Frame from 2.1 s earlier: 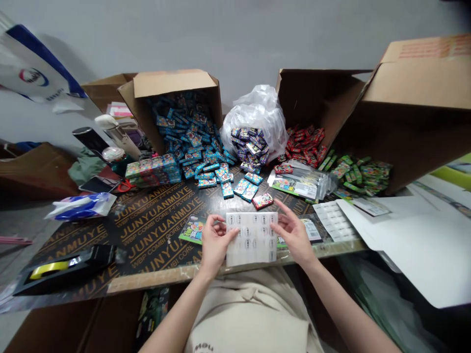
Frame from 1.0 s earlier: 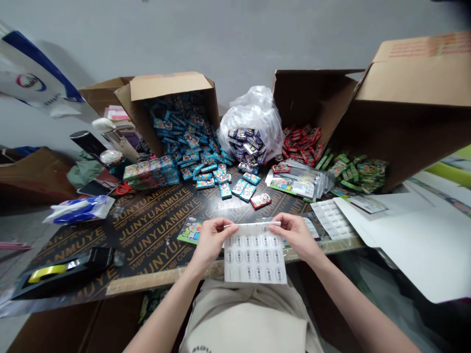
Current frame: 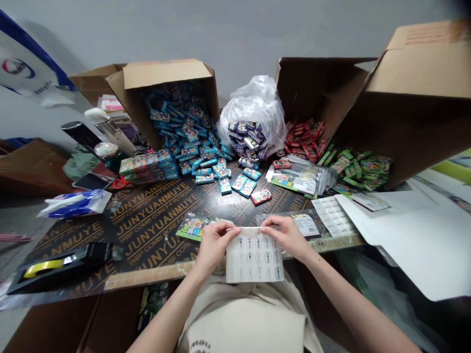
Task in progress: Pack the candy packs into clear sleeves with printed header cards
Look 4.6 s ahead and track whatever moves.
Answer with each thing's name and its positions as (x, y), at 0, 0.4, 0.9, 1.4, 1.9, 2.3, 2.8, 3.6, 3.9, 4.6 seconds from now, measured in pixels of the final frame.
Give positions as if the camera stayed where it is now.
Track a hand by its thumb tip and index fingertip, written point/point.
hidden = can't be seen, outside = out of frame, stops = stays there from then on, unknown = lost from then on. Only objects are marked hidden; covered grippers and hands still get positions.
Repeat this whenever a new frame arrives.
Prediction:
white sticker sheet: (254, 255) (252, 253) (252, 253) (254, 255) (254, 255) (253, 256) (239, 219) (266, 221) stops
clear sleeve with printed card: (200, 228) (200, 228) (200, 228) (200, 228) (200, 228) (200, 228) (200, 228) (204, 225) (201, 225) (174, 222)
blue candy pack: (248, 187) (248, 187) (248, 187) (248, 187) (248, 187) (248, 187) (248, 187) (248, 187) (248, 187) (233, 199)
left hand: (240, 231)/(239, 234) (240, 232)/(238, 234) (236, 232)/(235, 235) (237, 233)/(237, 236) (237, 233)/(236, 236) (237, 235)/(235, 237) (225, 208)/(221, 211) (243, 212)/(241, 203) (215, 248)/(219, 214) (201, 234)/(199, 206)
right hand: (262, 230)/(262, 233) (261, 232)/(262, 232) (262, 232)/(265, 232) (262, 230)/(264, 230) (263, 229)/(259, 226) (261, 228)/(261, 229) (284, 224)/(287, 206) (287, 212)/(287, 203) (250, 197)/(251, 177) (234, 184)/(230, 183)

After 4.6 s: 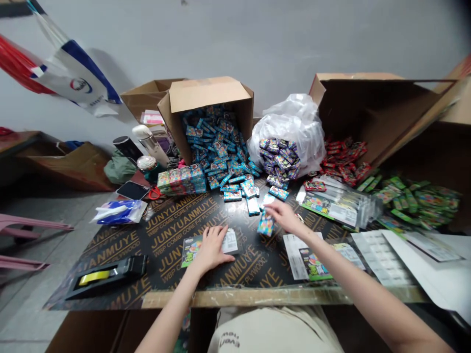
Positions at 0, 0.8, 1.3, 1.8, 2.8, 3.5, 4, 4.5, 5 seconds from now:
clear sleeve with printed card: (210, 247) (220, 233) (223, 232) (227, 234) (223, 238) (219, 236) (224, 233) (229, 232) (235, 231)
blue candy pack: (266, 225) (253, 229) (257, 224) (256, 229) hidden hidden hidden hidden hidden
purple candy pack: hidden hidden hidden (276, 176) (269, 187) (255, 224) (260, 216) (260, 223) (268, 221)
left hand: (232, 259)/(230, 227) (241, 246)/(238, 212) (242, 246)/(236, 207) (245, 246)/(238, 207) (248, 237)/(243, 213) (252, 217)/(250, 217) (243, 240)/(238, 215) (238, 245)/(235, 210) (244, 246)/(240, 210)
right hand: (268, 209)/(263, 206) (259, 239)/(248, 216) (264, 240)/(254, 210) (261, 244)/(249, 211) (272, 193)/(271, 183) (260, 208)/(249, 224) (260, 231)/(258, 208) (265, 241)/(258, 213) (273, 239)/(262, 209)

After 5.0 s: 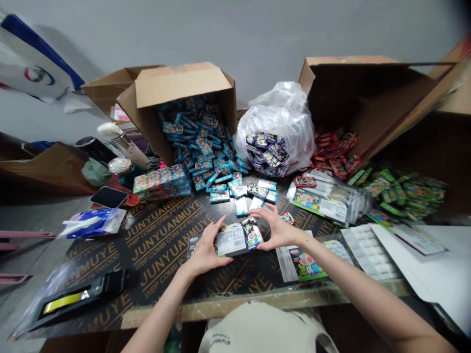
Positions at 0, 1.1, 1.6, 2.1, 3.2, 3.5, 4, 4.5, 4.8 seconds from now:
clear sleeve with printed card: (219, 242) (223, 233) (220, 235) (228, 238) (227, 238) (226, 238) (222, 244) stops
red candy pack: (286, 220) (270, 212) (259, 225) (261, 229) hidden hidden hidden hidden hidden
green candy pack: hidden hidden hidden hidden hidden hidden (291, 216) (260, 242) (255, 248)
green candy pack: hidden hidden hidden hidden hidden hidden (293, 194) (261, 209) (261, 209)
left hand: (230, 256)/(225, 217) (249, 225)/(245, 216) (244, 242)/(236, 216) (231, 249)/(228, 213) (236, 242)/(234, 214) (235, 243)/(235, 217) (263, 221)/(257, 210) (252, 229)/(249, 209) (253, 230)/(248, 210)
right hand: (260, 248)/(248, 216) (267, 224)/(276, 193) (263, 239)/(257, 213) (265, 248)/(260, 213) (390, 206)/(417, 189) (405, 190)/(405, 176) (299, 205)/(296, 187) (269, 256)/(256, 215) (260, 268)/(244, 229)

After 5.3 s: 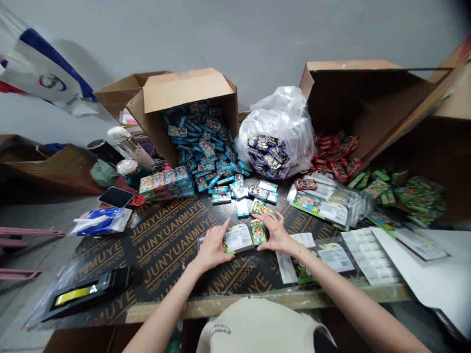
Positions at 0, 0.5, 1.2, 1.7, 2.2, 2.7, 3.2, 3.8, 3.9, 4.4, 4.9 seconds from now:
white sticker sheet: (294, 257) (294, 257) (294, 257) (294, 257) (294, 257) (294, 257) (292, 256) (283, 250) (283, 250) (283, 250) (282, 255)
clear sleeve with printed card: (227, 240) (231, 242) (250, 259) (252, 261) (252, 260) (254, 263) (253, 262) (253, 264) (253, 263) (239, 258) (237, 249)
left hand: (232, 256)/(230, 219) (234, 260)/(234, 221) (236, 233)/(243, 230) (243, 231)/(243, 227) (248, 229)/(244, 229) (248, 234)/(253, 234) (252, 233)/(253, 233) (249, 236)/(248, 237) (252, 235)/(247, 237) (232, 238)/(230, 227) (249, 268)/(253, 247)
right hand: (259, 250)/(255, 216) (258, 250)/(252, 207) (253, 219)/(257, 208) (258, 229)/(257, 225) (259, 226)/(258, 226) (278, 227)/(272, 222) (279, 240)/(278, 246) (249, 228)/(254, 231) (249, 229)/(253, 232) (276, 218)/(278, 217) (275, 236)/(276, 235)

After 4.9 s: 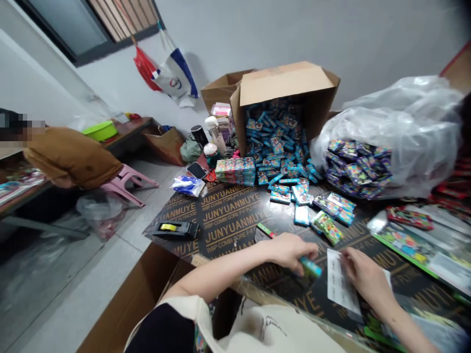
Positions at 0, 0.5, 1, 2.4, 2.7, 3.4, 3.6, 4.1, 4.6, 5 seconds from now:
clear sleeve with printed card: (291, 251) (298, 271) (313, 269) (237, 164) (239, 161) (239, 189) stops
clear sleeve with printed card: hidden hidden hidden (444, 250) (444, 250) (444, 250) (444, 250) (430, 246) (330, 239) (313, 254)
left hand: (306, 275)/(314, 257) (306, 248)/(309, 241) (300, 242)/(301, 241) (245, 170)/(246, 160) (247, 171)/(246, 158) (244, 198)/(244, 188) (247, 198)/(244, 187) (306, 222)/(306, 213) (332, 240)/(340, 236) (314, 253)/(323, 244)
right hand: (341, 258)/(341, 257) (321, 249)/(320, 238) (313, 231)/(316, 236) (356, 240)/(350, 237) outside outside (394, 234)/(408, 213) (426, 248)/(420, 254) (359, 247)/(323, 224) (327, 235)/(334, 226)

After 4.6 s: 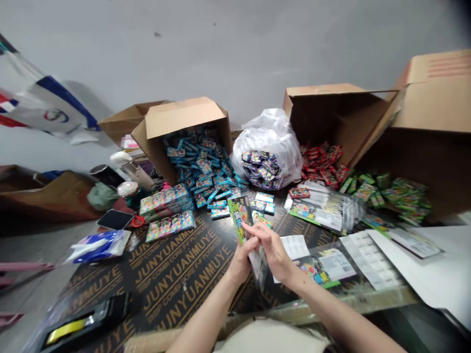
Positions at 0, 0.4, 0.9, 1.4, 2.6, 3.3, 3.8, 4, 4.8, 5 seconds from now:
clear sleeve with printed card: (248, 238) (244, 258) (239, 261) (236, 257) (252, 272) (253, 273) (217, 261) (214, 265) stops
blue candy pack: (242, 221) (242, 221) (242, 221) (242, 221) (242, 221) (242, 221) (242, 221) (239, 218) (249, 249) (246, 258)
left hand: (253, 237)/(262, 230) (246, 256)/(256, 242) (239, 249)/(247, 248) (231, 245)/(231, 259) (246, 242)/(246, 243) (245, 252)/(246, 253) (189, 261)/(183, 257) (218, 269)/(213, 252) (227, 283)/(227, 242) (228, 278)/(224, 238)
right hand: (262, 235)/(242, 227) (250, 235)/(254, 224) (248, 240)/(246, 212) (244, 248)/(239, 241) (256, 240)/(254, 242) (264, 250)/(256, 241) (236, 234)/(237, 218) (234, 222)/(234, 204) (252, 262)/(242, 236) (250, 272)/(239, 242)

